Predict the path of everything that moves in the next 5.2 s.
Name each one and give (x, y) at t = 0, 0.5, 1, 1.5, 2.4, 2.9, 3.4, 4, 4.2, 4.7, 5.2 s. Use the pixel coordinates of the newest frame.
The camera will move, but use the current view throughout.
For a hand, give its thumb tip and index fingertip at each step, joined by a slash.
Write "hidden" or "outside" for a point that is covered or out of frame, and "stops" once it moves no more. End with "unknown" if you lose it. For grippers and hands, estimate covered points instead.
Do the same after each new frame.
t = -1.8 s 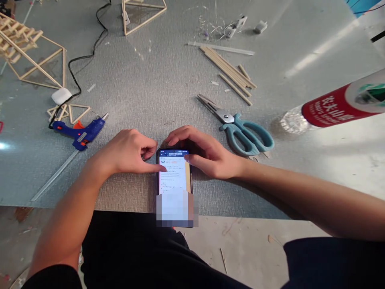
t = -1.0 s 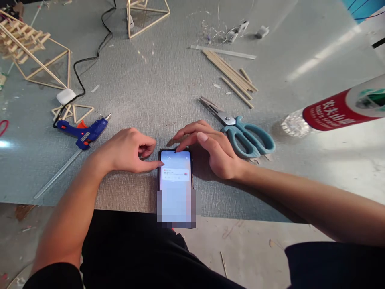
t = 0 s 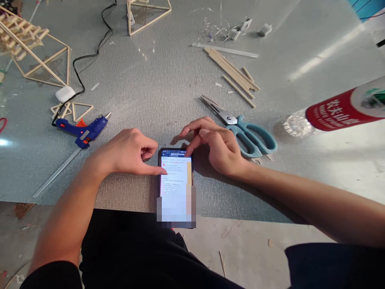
left hand: (163, 171)/(139, 158) (166, 174)/(140, 158) (165, 167)/(139, 155) (167, 165)/(140, 155) (168, 162)/(140, 155) (168, 165)/(139, 156) (165, 161)/(139, 153) (166, 165)/(148, 154) (167, 164)/(153, 151) (171, 177)/(178, 126) (165, 166)/(171, 118)
right hand: (201, 127)/(187, 156) (208, 123)/(206, 156) (215, 210)/(187, 204) (200, 228)/(182, 218) (206, 219)/(200, 216) (188, 215)/(174, 190) (192, 217)/(166, 168) (190, 220)/(164, 170) stops

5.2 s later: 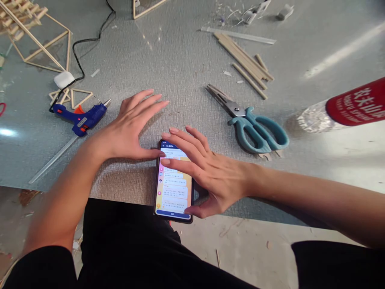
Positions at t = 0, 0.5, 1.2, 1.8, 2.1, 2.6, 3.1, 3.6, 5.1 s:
left hand: (163, 157)/(172, 105) (168, 169)/(178, 111) (166, 179)/(182, 115) (168, 163)/(177, 111) (168, 163)/(177, 113) (167, 162)/(177, 114) (167, 162)/(176, 115) (167, 161)/(176, 114) (179, 175)/(186, 111)
right hand: (186, 212)/(159, 162) (186, 215)/(158, 160) (186, 180)/(165, 148) (187, 171)/(165, 145) (187, 160)/(168, 139) (187, 158)/(168, 138) (188, 155)/(169, 137) (188, 156)/(170, 136) (185, 163)/(169, 138)

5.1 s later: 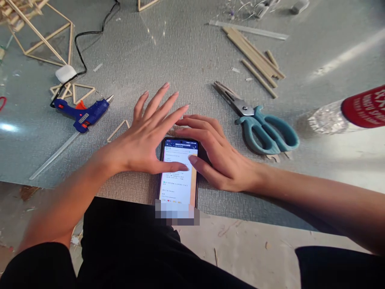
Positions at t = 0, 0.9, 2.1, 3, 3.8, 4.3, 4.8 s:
left hand: (184, 174)/(193, 108) (157, 130)/(157, 135) (158, 130)/(159, 138) (174, 150)/(145, 147) unknown
right hand: (190, 162)/(175, 136) (202, 200)/(186, 190) (209, 198)/(197, 192) (219, 139)/(201, 165) (204, 132)/(186, 156) (202, 134)/(187, 157) (195, 135)/(180, 145)

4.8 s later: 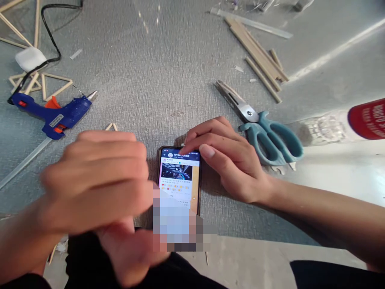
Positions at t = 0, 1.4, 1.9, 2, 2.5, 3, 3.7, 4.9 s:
right hand: (201, 150)/(181, 160) (197, 148)/(187, 141) (194, 158)/(183, 147) (192, 159)/(183, 148) (189, 162)/(179, 150) (182, 168)/(171, 151) (177, 187)/(167, 160) (185, 223)/(160, 174)

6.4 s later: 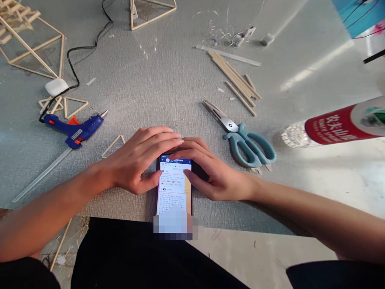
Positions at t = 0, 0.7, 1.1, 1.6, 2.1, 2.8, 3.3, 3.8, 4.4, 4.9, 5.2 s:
right hand: (186, 173)/(170, 161) (188, 170)/(170, 161) (187, 170)/(170, 162) (181, 190)/(168, 166) (186, 175)/(170, 160) (184, 184)/(168, 164) (184, 180)/(168, 163) (182, 188)/(167, 168) (185, 186)/(168, 164) (182, 193)/(166, 168) (181, 194)/(166, 168)

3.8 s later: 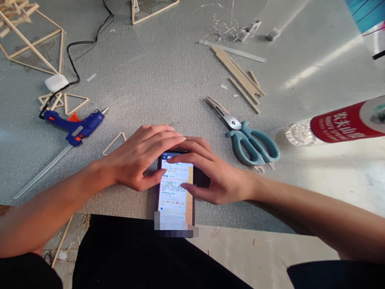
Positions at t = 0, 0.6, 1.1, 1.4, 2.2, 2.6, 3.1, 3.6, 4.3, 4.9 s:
black smartphone: (176, 193) (176, 193) (176, 193) (176, 193) (176, 193) (176, 193) (176, 193) (171, 189) (155, 201) (138, 171)
left hand: (165, 171)/(183, 141) (165, 171)/(183, 141) (164, 176)/(185, 143) (164, 176)/(185, 142) (166, 168)/(179, 137) (188, 229)/(187, 176) (216, 241)/(201, 194) (141, 237)/(171, 262) (117, 205)/(155, 214) (108, 170)/(144, 174)
right hand: (184, 186)/(169, 165) (186, 183)/(170, 161) (183, 191)/(167, 165) (183, 192)/(168, 166) (188, 176)/(182, 155) (111, 200)/(108, 137) (119, 198)/(113, 159) (183, 171)/(180, 152) (151, 168)/(156, 172) (155, 133)/(136, 121)

